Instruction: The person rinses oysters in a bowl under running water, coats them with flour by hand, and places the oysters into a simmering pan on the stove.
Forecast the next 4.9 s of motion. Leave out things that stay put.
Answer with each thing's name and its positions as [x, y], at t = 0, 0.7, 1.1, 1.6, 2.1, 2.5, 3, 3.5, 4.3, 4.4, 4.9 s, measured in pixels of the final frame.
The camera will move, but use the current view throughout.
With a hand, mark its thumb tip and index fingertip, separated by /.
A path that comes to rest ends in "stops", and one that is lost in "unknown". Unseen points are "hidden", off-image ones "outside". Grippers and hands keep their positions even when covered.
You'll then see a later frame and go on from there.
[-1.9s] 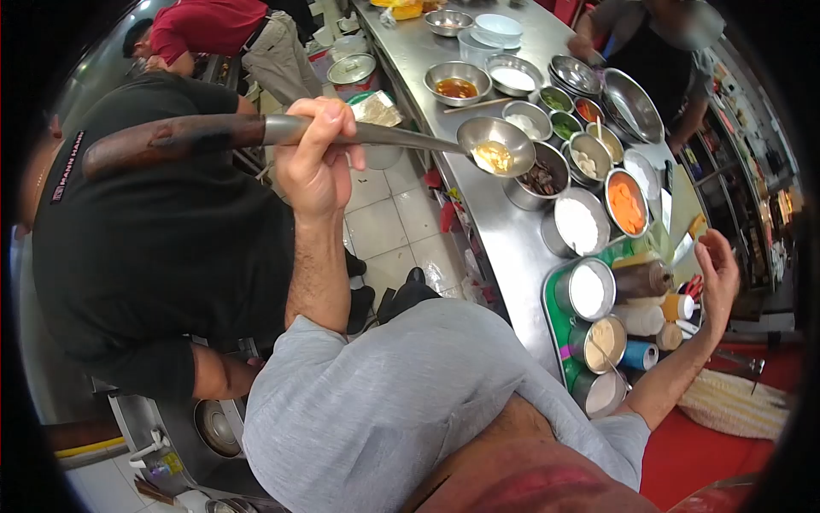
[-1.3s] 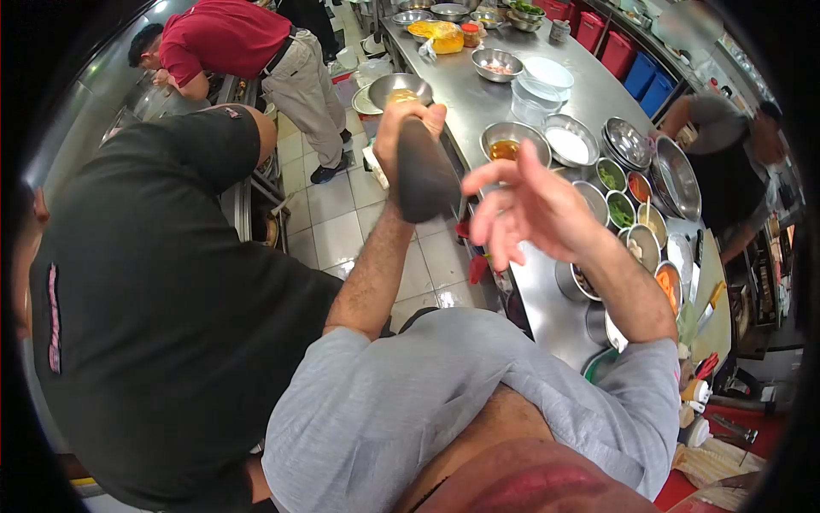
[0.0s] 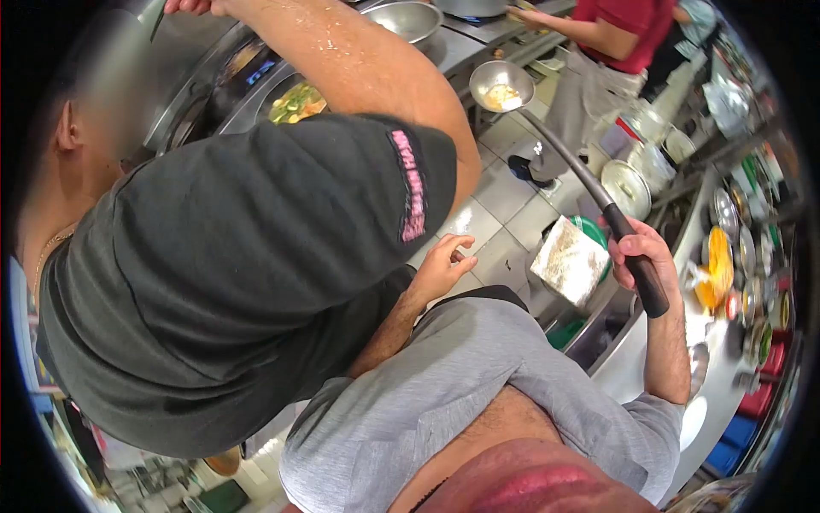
long metal ladle with wooden handle: [577, 169] [418, 12] [336, 79] [299, 106] [269, 132] [249, 152] hidden hidden [444, 200] [463, 198] [414, 244]
left hand: [476, 261]/[474, 242] [455, 259]/[446, 253] [441, 321]/[435, 320] [490, 337]/[492, 335] [489, 338]/[490, 336] [494, 334]/[494, 334] [490, 345]/[491, 346] [462, 367]/[460, 369] [471, 354]/[470, 356] [468, 351]/[467, 354] [385, 352]/[375, 344]
right hand: [626, 242]/[603, 222] [457, 17]/[441, 28] [308, 85]/[312, 86] [257, 161]/[260, 160] [247, 129]/[252, 139] [263, 150]/[265, 152] [280, 146]/[275, 151] [334, 170]/[319, 173] [511, 175]/[490, 173] [510, 183]/[496, 180] [454, 232]/[451, 229]

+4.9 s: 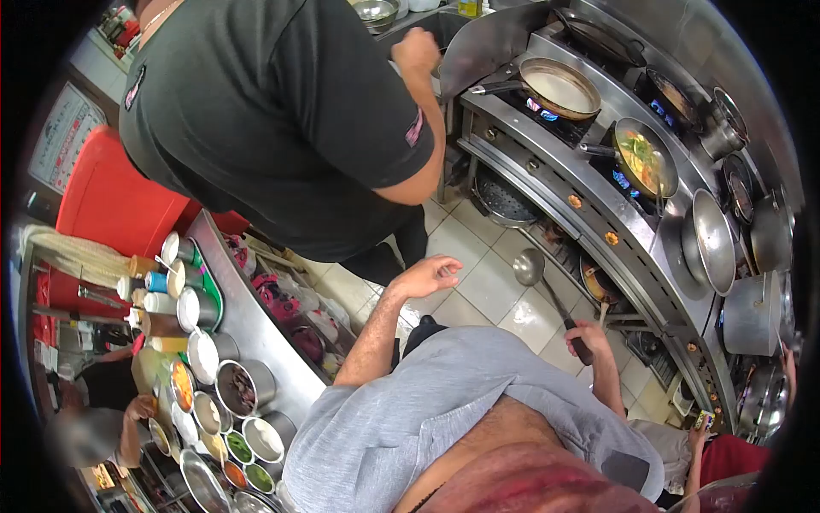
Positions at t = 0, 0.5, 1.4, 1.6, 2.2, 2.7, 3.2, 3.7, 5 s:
long metal ladle with wooden handle: [553, 298] [590, 164] [542, 88] [540, 84] [545, 77] [550, 81] [574, 75] [579, 83] [558, 113]
small steel bowl: hidden hidden [337, 20] [337, 24] [325, 28] outside [536, 54] [561, 75] outside
orange stove knob: [611, 237] [611, 237] hidden hidden hidden hidden hidden hidden [567, 227]
left hand: [456, 282]/[460, 269] [433, 173]/[438, 165] [356, 28]/[355, 32] [338, 21]/[331, 27] [310, 33]/[308, 36] outside [528, 48]/[524, 46] [549, 72]/[550, 75] [424, 1]/[423, 4]
right hand: [568, 335]/[568, 331] [624, 270]/[630, 231] [542, 97]/[547, 105] [535, 97]/[547, 105] [521, 98]/[537, 99] [548, 83]/[548, 89] [569, 72]/[572, 79] [566, 83]/[574, 90] [573, 199]/[571, 201]

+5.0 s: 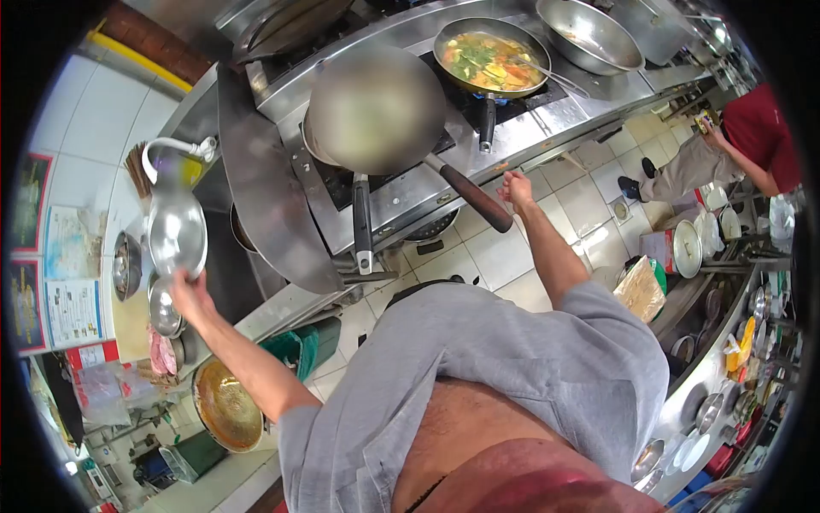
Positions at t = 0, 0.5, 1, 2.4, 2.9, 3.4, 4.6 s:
small steel bowl: [177, 233] [212, 328] [215, 323] [270, 235] [261, 223] stops
medium steel bowl with a few oysters: [164, 309] [164, 309] [164, 309] [164, 309] [165, 306] [147, 346] [190, 354]
left hand: [178, 269]/[182, 270] [222, 351]/[225, 349] [226, 346]/[228, 344] [251, 262]/[254, 263] [159, 329]/[160, 335] [150, 372]/[152, 369] [192, 376]/[193, 383]
right hand: [504, 173]/[501, 174] [500, 169]/[508, 159] [504, 163]/[496, 167] [407, 285]/[409, 280] [222, 313]/[223, 305] [164, 283]/[162, 276] [173, 305]/[170, 305]

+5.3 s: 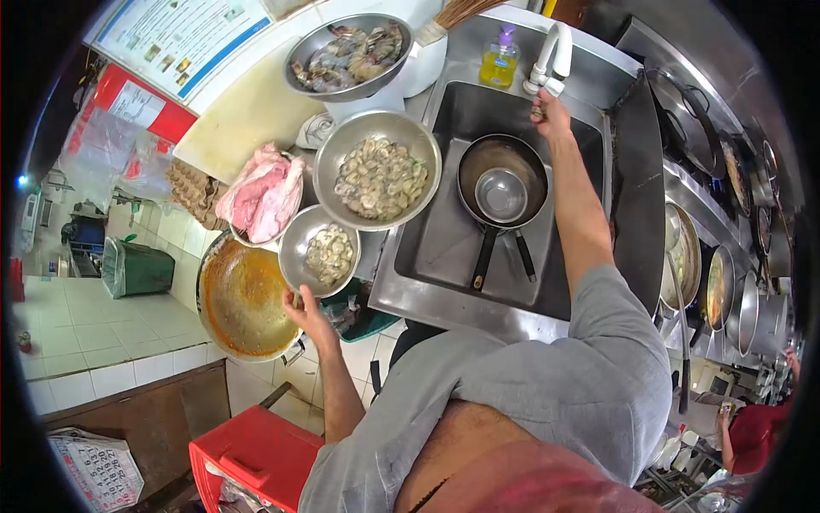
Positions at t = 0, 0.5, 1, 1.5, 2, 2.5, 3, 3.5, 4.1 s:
handful of oysters: [538, 114] [557, 108] hidden hidden hidden hidden hidden [511, 322] hidden
left hand: [302, 288]/[288, 287] [360, 281]/[330, 276] [514, 213]/[508, 187] [542, 114]/[553, 116] [524, 122]/[535, 129] [541, 159]/[550, 165] [520, 203]/[522, 201] [512, 308]/[514, 309] [508, 357]/[512, 357]
right hand: [540, 87]/[539, 93] [554, 81]/[553, 88] [555, 94]/[557, 96] [548, 113]/[547, 108] [545, 133]/[543, 127] [568, 203]/[581, 185] [695, 458]/[698, 456] [685, 351]/[682, 348] [678, 347]/[679, 342]

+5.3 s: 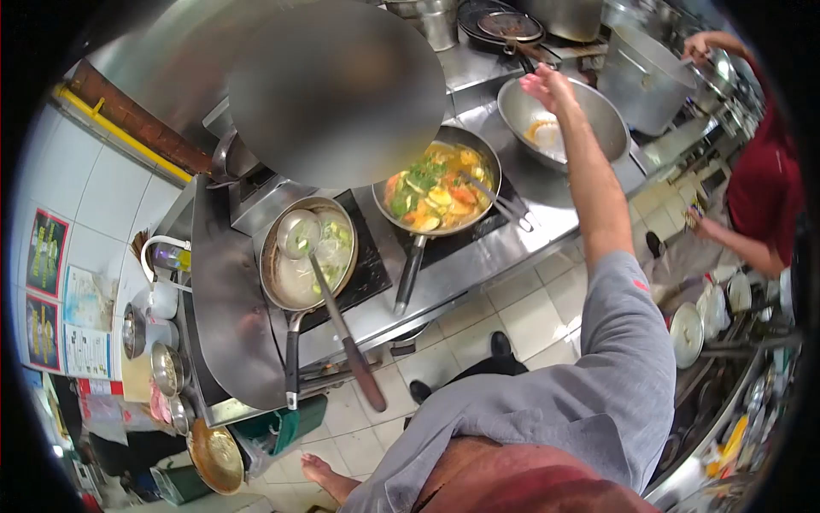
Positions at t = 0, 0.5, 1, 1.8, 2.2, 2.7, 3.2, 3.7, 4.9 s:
long-handled mesh skimmer: [510, 27] [506, 27] [495, 18] outside [217, 452] [219, 420] [193, 488] [207, 275] [385, 32]
left hand: [296, 455]/[299, 455] [374, 511]/[377, 510] [369, 496]/[371, 499] outside outside outside outside [353, 490]/[363, 490] [385, 440]/[395, 441]
right hand: [539, 63]/[533, 69] [517, 40]/[507, 44] [538, 51]/[530, 47] [277, 507]/[271, 503] [268, 450]/[254, 445] [252, 429]/[237, 422] [255, 482]/[241, 473] [402, 365]/[391, 321] [417, 65]/[417, 66]

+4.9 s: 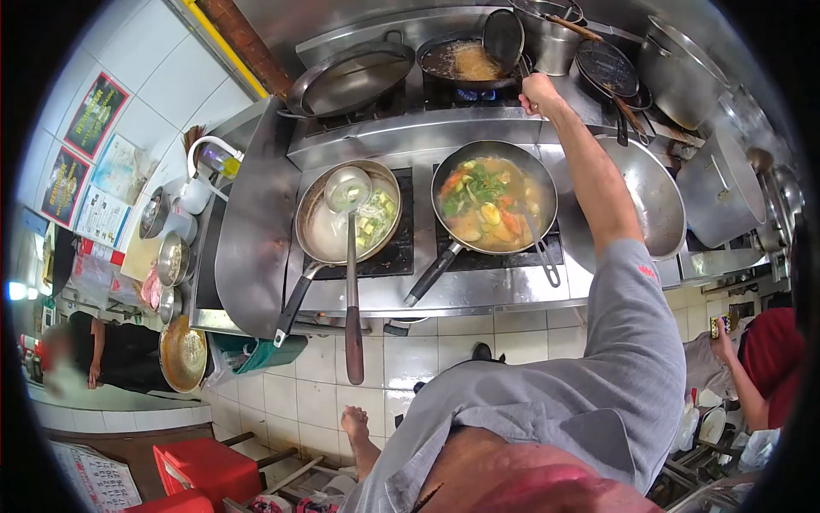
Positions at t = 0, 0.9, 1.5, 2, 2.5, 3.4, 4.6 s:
long-handled mesh skimmer: [505, 42] [482, 29] [454, 33] [567, 69] [596, 78] [211, 282] hidden
handful of oysters: hidden hidden hidden hidden [307, 418] [176, 357] [219, 207]
left hand: [345, 405]/[353, 410] [349, 417]/[360, 422] [348, 427]/[360, 432] [338, 407]/[352, 414] [307, 409]/[307, 408] [167, 360]/[171, 352] [215, 196]/[220, 197]
right hand: [522, 86]/[522, 86] [508, 82]/[504, 77] [488, 95]/[482, 86] [604, 130]/[600, 124] [614, 99]/[615, 99] [157, 273]/[159, 265] [222, 202]/[226, 197]

